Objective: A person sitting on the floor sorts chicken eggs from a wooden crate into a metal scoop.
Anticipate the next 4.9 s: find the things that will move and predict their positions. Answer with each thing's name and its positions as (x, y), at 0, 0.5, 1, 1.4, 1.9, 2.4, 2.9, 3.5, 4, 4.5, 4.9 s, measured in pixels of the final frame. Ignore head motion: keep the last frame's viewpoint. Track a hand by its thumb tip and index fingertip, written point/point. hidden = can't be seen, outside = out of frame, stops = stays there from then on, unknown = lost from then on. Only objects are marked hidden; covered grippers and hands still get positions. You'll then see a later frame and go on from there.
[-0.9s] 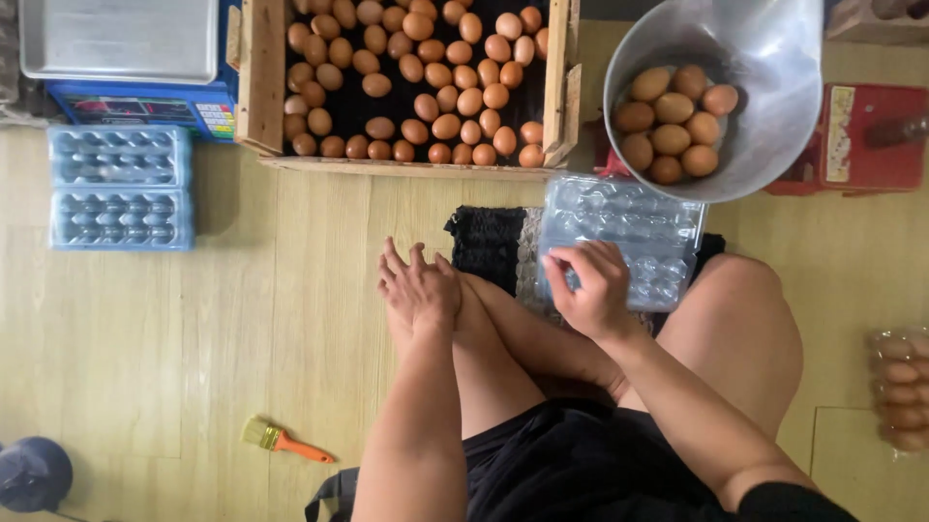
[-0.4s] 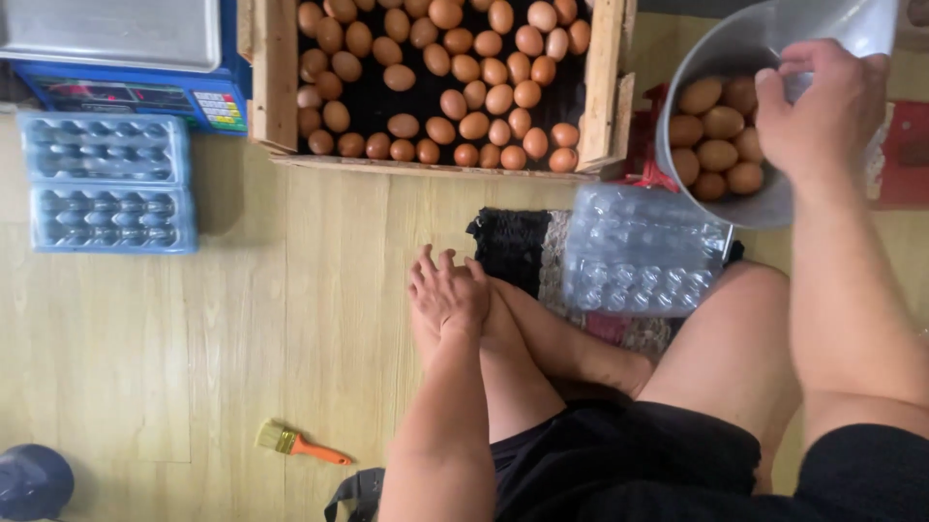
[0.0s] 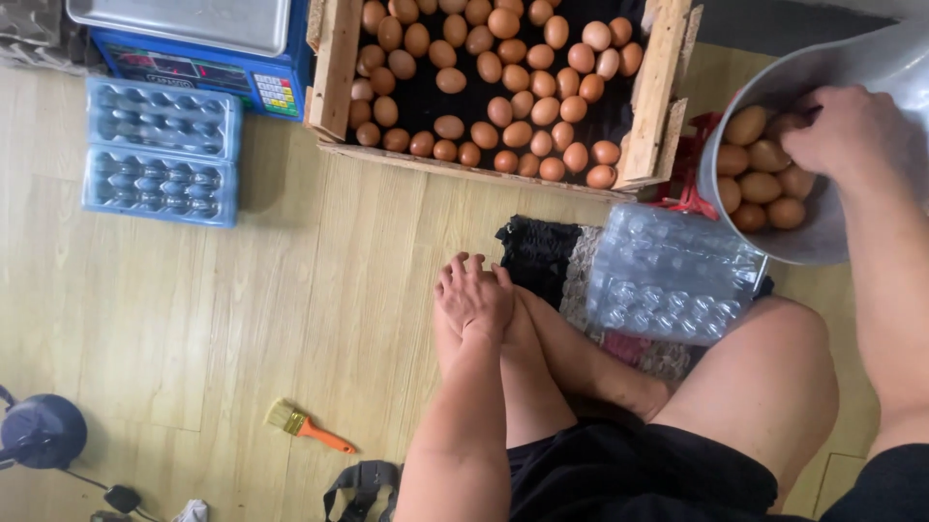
brown egg: (785, 128) (799, 121) (822, 65) (478, 85) (473, 85) (468, 85) stops
brown egg: hidden hidden hidden hidden hidden hidden (370, 70) (463, 100) (892, 124) (804, 114) (785, 115)
right hand: (790, 127)/(794, 113) (796, 119)/(805, 108) (827, 73)/(821, 75) (473, 86)/(476, 72) (465, 80)/(463, 64) (371, 44)/(390, 48) (391, 92)/(371, 59) (465, 122)/(442, 101) (867, 147)/(927, 113) (809, 135)/(831, 107) (802, 148)/(806, 136)

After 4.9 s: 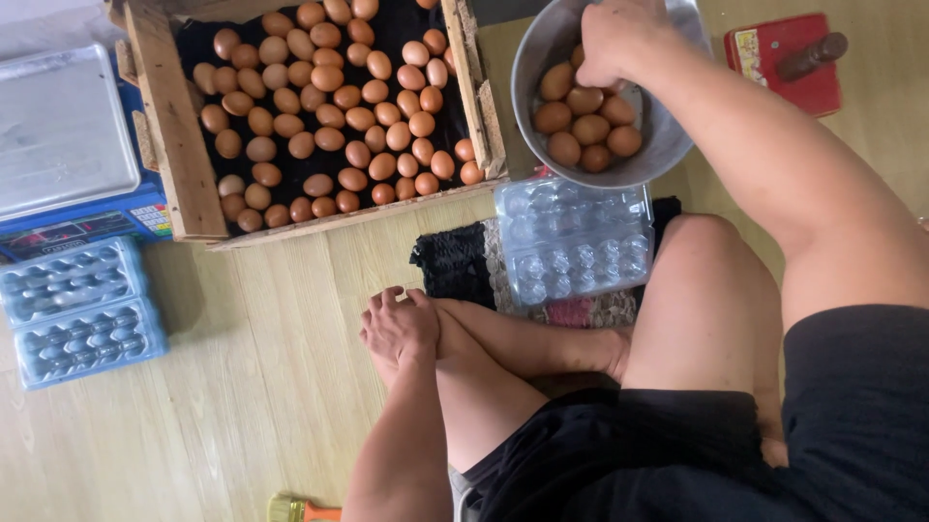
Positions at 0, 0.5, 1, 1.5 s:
left hand: (410, 291)/(401, 291) (410, 290)/(401, 291) (415, 293)/(406, 291) (533, 277)/(474, 260)
right hand: (606, 80)/(608, 67) (569, 72)/(623, 48) (820, 268)/(821, 279) (799, 358)/(772, 363)

